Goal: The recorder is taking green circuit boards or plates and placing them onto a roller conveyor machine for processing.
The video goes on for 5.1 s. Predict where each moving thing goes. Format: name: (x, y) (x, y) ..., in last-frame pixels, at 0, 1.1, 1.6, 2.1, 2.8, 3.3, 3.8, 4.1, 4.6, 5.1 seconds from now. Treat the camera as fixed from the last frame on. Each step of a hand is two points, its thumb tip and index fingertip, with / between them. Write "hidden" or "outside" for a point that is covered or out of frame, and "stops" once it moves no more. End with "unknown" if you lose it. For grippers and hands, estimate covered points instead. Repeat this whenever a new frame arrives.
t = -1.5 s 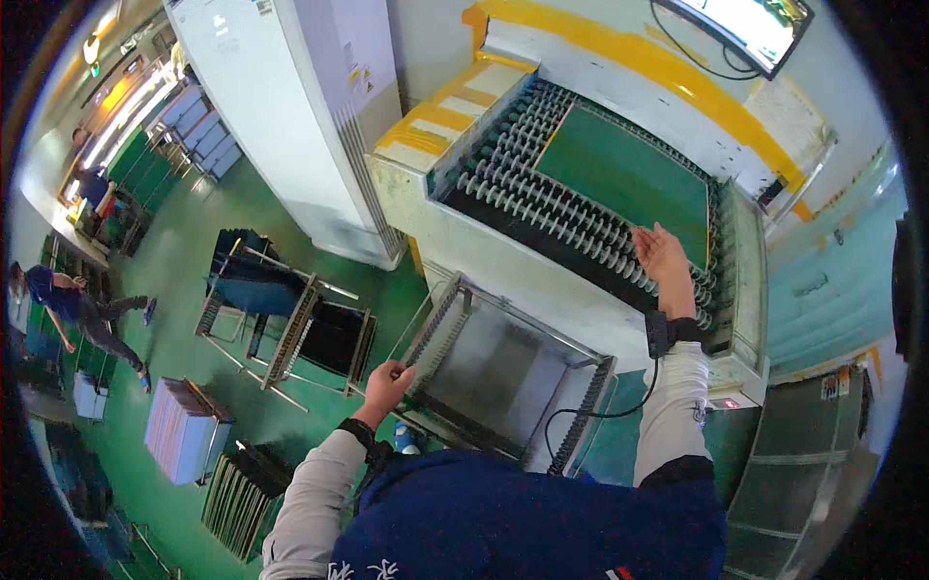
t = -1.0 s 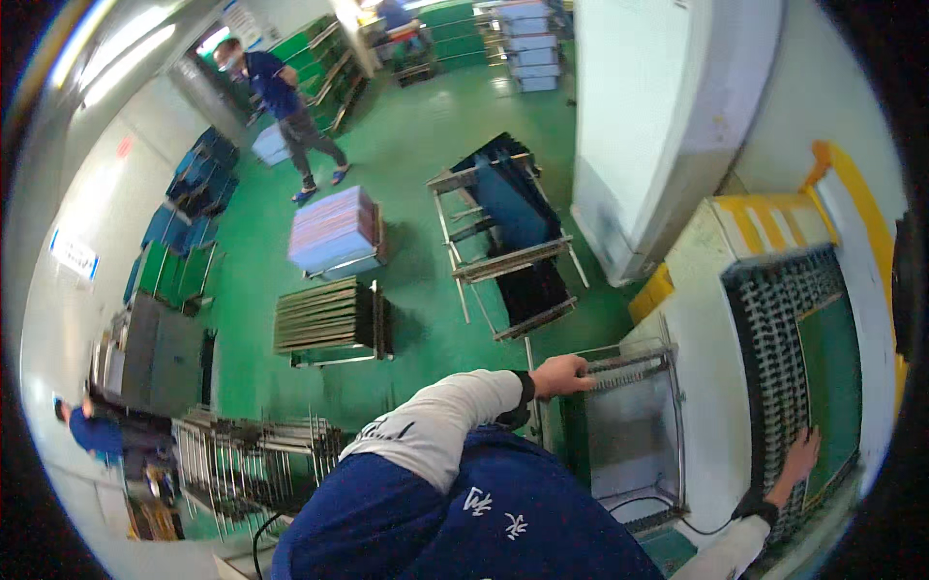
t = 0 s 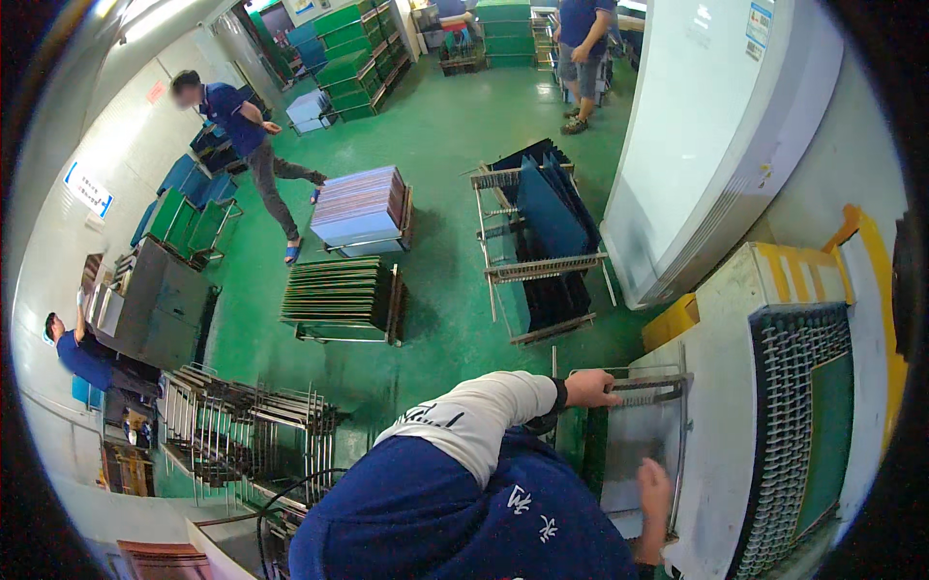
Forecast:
green circuit board: (595, 449) (592, 451) (596, 448) (597, 451) (593, 452) (597, 451) (593, 452) (590, 451) (624, 461) (792, 473)
left hand: (617, 402)/(603, 394) (621, 403)/(605, 391) (612, 406)/(604, 387) (615, 408)/(608, 387) (614, 407)/(607, 387) (617, 407)/(610, 386) (613, 408)/(607, 388) (607, 403)/(601, 383) (597, 379)/(596, 370) (610, 391)/(597, 377)
right hand: (642, 472)/(648, 461) (597, 476)/(600, 476) (603, 475)/(606, 478) (600, 479)/(604, 476) (599, 477)/(603, 476) (599, 482)/(606, 478) (597, 483)/(602, 478) (589, 478)/(594, 480) (610, 485)/(615, 495) (757, 551)/(767, 546)

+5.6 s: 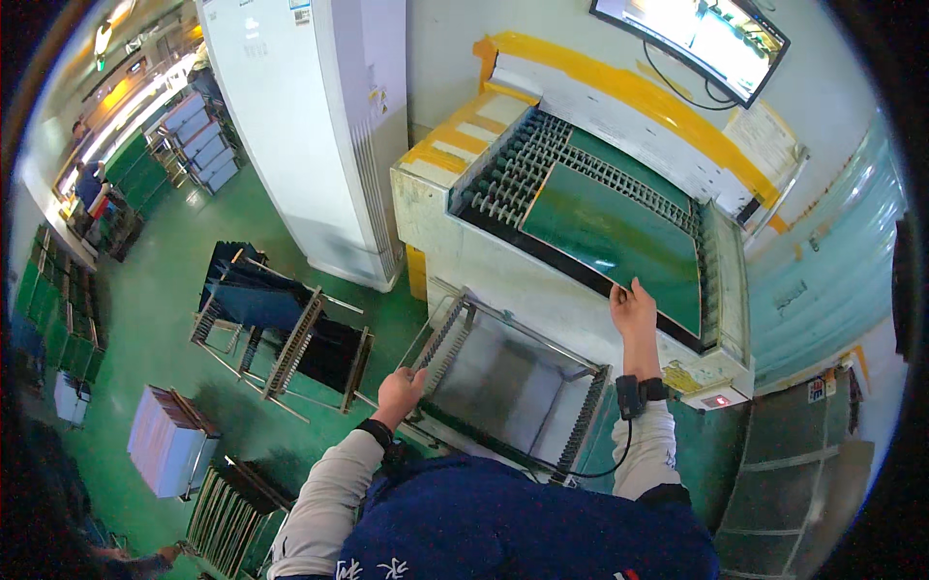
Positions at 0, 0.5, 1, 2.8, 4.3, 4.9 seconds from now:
green circuit board: (617, 244) (612, 216) (602, 212) (591, 192) stops
right hand: (639, 277)/(632, 277) (627, 257)/(612, 264) (604, 261)/(612, 248) (486, 429)/(490, 425) (500, 422)/(508, 427) (498, 417)/(506, 420)

